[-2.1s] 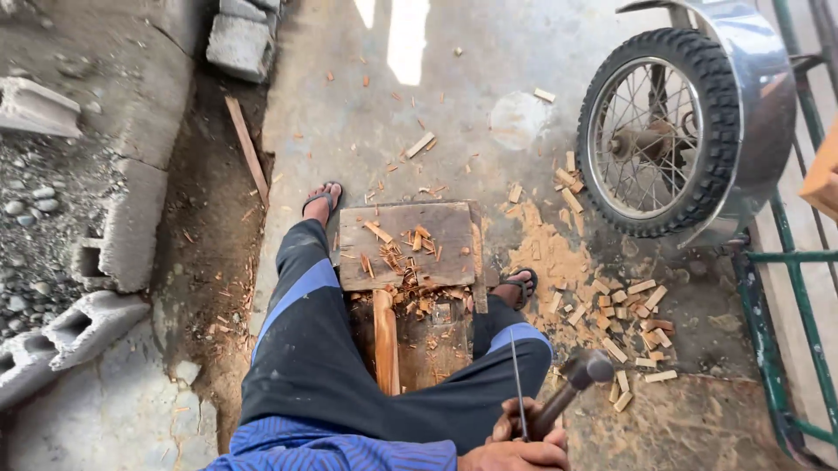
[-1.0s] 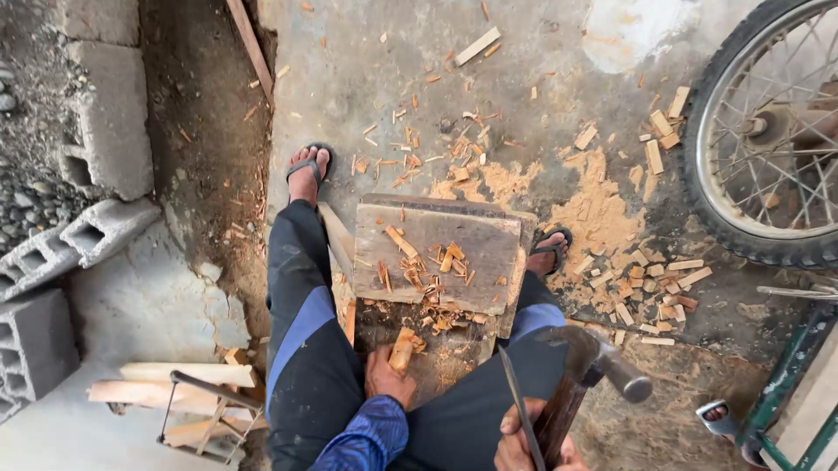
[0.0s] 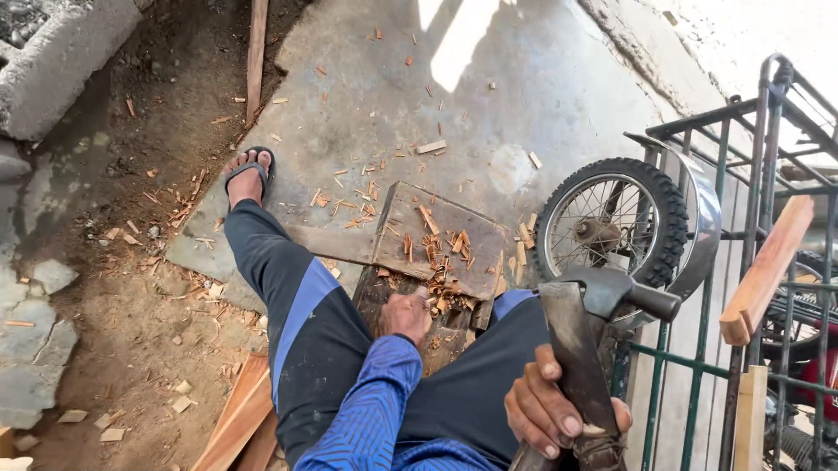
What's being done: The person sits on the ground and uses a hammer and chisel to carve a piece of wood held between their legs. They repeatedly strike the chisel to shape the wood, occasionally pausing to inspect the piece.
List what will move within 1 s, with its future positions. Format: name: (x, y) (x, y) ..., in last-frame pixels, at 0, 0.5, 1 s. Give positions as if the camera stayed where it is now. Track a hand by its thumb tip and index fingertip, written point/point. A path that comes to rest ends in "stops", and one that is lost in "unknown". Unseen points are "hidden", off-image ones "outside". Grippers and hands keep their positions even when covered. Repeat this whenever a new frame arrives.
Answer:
claw hammer: (596, 327) (574, 319) (513, 291)
wood-handled chisel: (587, 399) (567, 370) (500, 306)
carved piece of wood: (428, 305) (424, 312) (471, 288)
left hand: (422, 303)/(418, 307) (416, 297)/(410, 303) (526, 340)/(525, 325)
right hand: (622, 417)/(544, 368) (596, 380)/(538, 344) (522, 336)/(499, 326)

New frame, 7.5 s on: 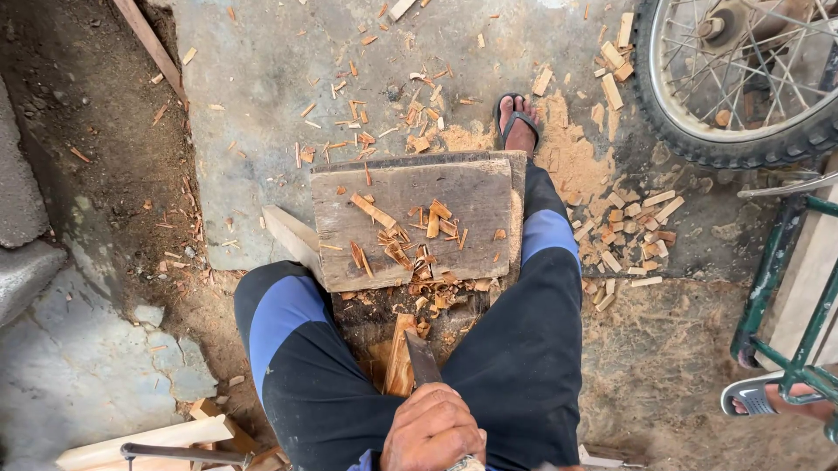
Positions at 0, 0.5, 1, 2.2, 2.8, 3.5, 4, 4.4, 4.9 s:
wood-handled chisel: (427, 373) (422, 374) (408, 390) (452, 445) (452, 419) (441, 404) (439, 409) outside (458, 461)
left hand: (485, 438)/(469, 435) (471, 443)/(461, 443) (453, 468)/(449, 445) outside outside outside/(463, 466) outside outside outside/(492, 453)

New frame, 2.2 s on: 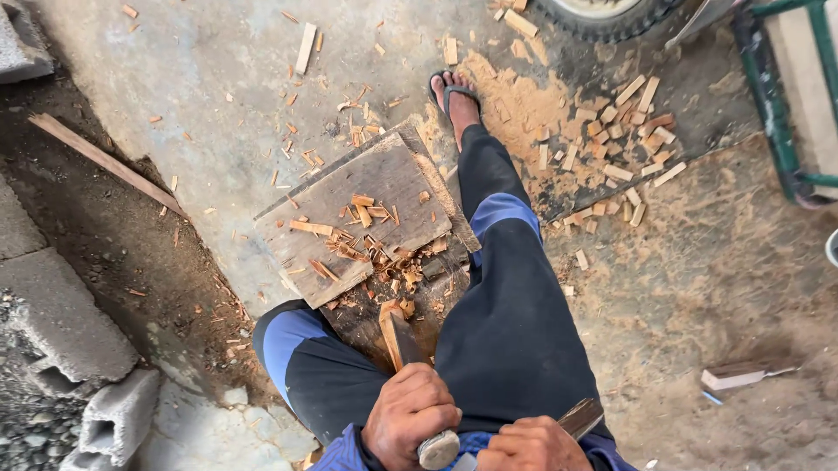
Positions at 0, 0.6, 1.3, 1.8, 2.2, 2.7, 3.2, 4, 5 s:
claw hammer: (557, 429) (465, 437) (451, 415) (443, 414) (609, 365) (621, 450) (557, 404) (534, 397) (534, 394)
wood-handled chisel: (414, 366) (409, 346) (397, 337) (398, 343) (477, 414) (397, 367) (414, 331) (413, 348) (394, 356)
left hand: (462, 444)/(455, 421) (435, 425)/(433, 397) (436, 406)/(429, 382) (439, 403)/(432, 387) (484, 440)/(494, 416) (446, 387)/(425, 351) (464, 339)/(432, 323) (466, 352)/(433, 335) (449, 355)/(413, 339)
right hand: outside/(510, 465) (473, 435)/(489, 431) (449, 424)/(468, 388) (458, 425)/(471, 390) (570, 410)/(573, 385) outside (536, 457)/(532, 431) (563, 456)/(535, 428) (560, 449)/(531, 424)

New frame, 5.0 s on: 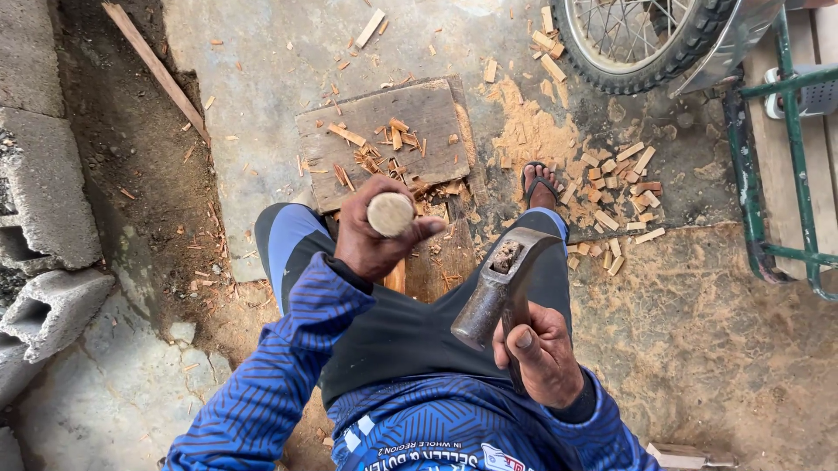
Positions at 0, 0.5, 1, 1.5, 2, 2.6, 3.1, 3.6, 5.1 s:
claw hammer: (508, 294) (503, 292) (474, 268) (432, 259) (429, 267) (429, 274) (425, 274) (422, 266) (476, 269)
wood-handled chisel: (390, 216) (411, 218) (407, 230) (387, 240) (383, 240) (384, 236) (383, 238) (383, 237) (430, 226)
left hand: (439, 226)/(411, 208) (457, 238)/(428, 212) (442, 240)/(426, 217) (428, 261)/(417, 235) (417, 264)/(411, 242) (420, 255)/(410, 229) (412, 252)/(411, 227) (424, 253)/(411, 234) (452, 245)/(451, 221)
right hand: (524, 336)/(499, 340) (518, 333)/(493, 334) (493, 314)/(482, 323) (449, 298)/(465, 311) (441, 305)/(454, 303) (444, 314)/(457, 307) (438, 314)/(459, 312) (435, 312)/(458, 307) (484, 307)/(489, 325)

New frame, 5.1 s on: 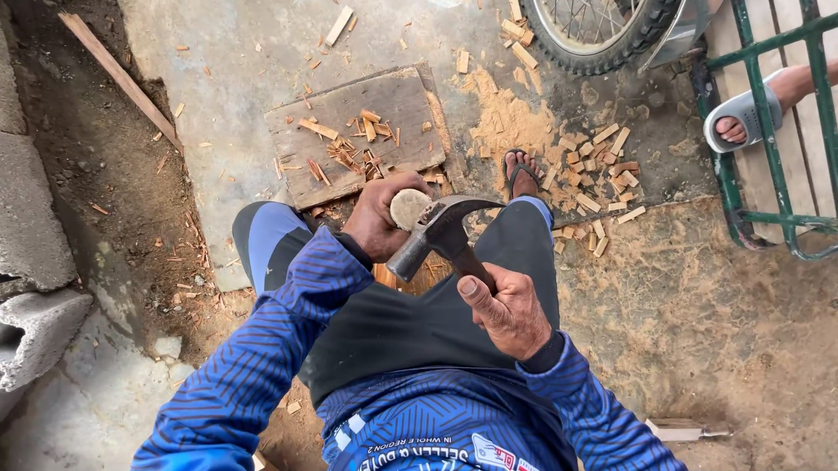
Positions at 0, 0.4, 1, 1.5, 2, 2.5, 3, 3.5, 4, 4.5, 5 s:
claw hammer: (456, 249) (456, 249) (440, 249) (431, 257) (424, 258) (425, 249) (480, 248) (470, 255) (448, 256) (441, 263) (431, 259)
wood-handled chisel: (409, 209) (410, 215) (403, 223) (396, 227) (387, 232) (394, 217) (431, 218) (428, 222) (417, 227) (408, 233) (399, 232)
left hand: (431, 227)/(428, 202) (435, 232)/(432, 212) (429, 242)/(428, 236) (419, 245)/(419, 238) (405, 262)/(418, 229) (412, 242)/(413, 229) (444, 234)/(446, 217) (446, 246)/(446, 221) (440, 258)/(446, 234) (431, 256)/(434, 234) (421, 250)/(421, 240)
right hand: (465, 284)/(473, 304) (465, 283)/(471, 302) (448, 279)/(472, 291) (442, 287)/(467, 291) (433, 286)/(459, 288) (432, 285)/(453, 306) (488, 286)/(487, 301) (477, 292)/(486, 307) (456, 286)/(482, 298) (450, 288)/(485, 298) (445, 284)/(475, 289)

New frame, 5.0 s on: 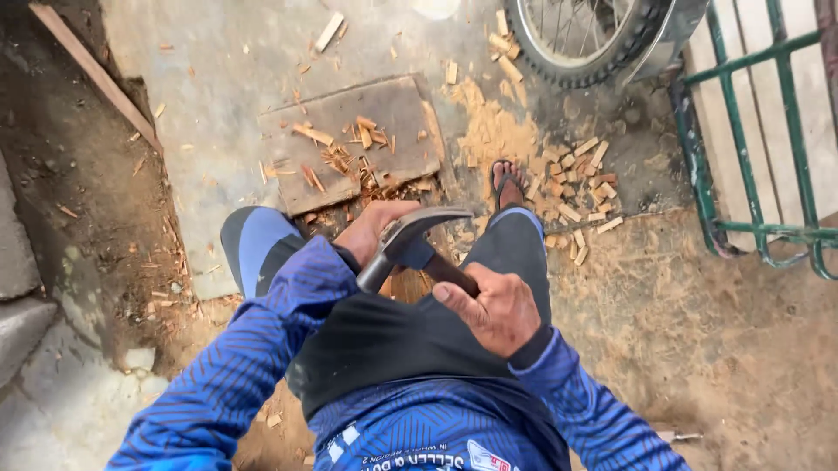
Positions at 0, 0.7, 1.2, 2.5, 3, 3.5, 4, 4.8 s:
claw hammer: (424, 259) (475, 259) (457, 265) (450, 265) (435, 259) (429, 269) (449, 261) (419, 259)
wood-handled chisel: (390, 232) (429, 226) (427, 227) (422, 229) (407, 227) (401, 236) (413, 227) (389, 234)
left hand: (412, 250)/(412, 240) (435, 246)/(442, 230) (429, 250)/(441, 228) (435, 260)/(446, 231) (418, 261)/(446, 224) (407, 270)/(427, 235) (410, 249)/(425, 231) (406, 266)/(417, 242)
right hand: (440, 284)/(467, 289) (483, 294)/(489, 311) (468, 297)/(487, 312) (463, 294)/(490, 302) (450, 288)/(472, 293) (442, 299)/(475, 305) (458, 291)/(490, 305) (436, 286)/(466, 296)

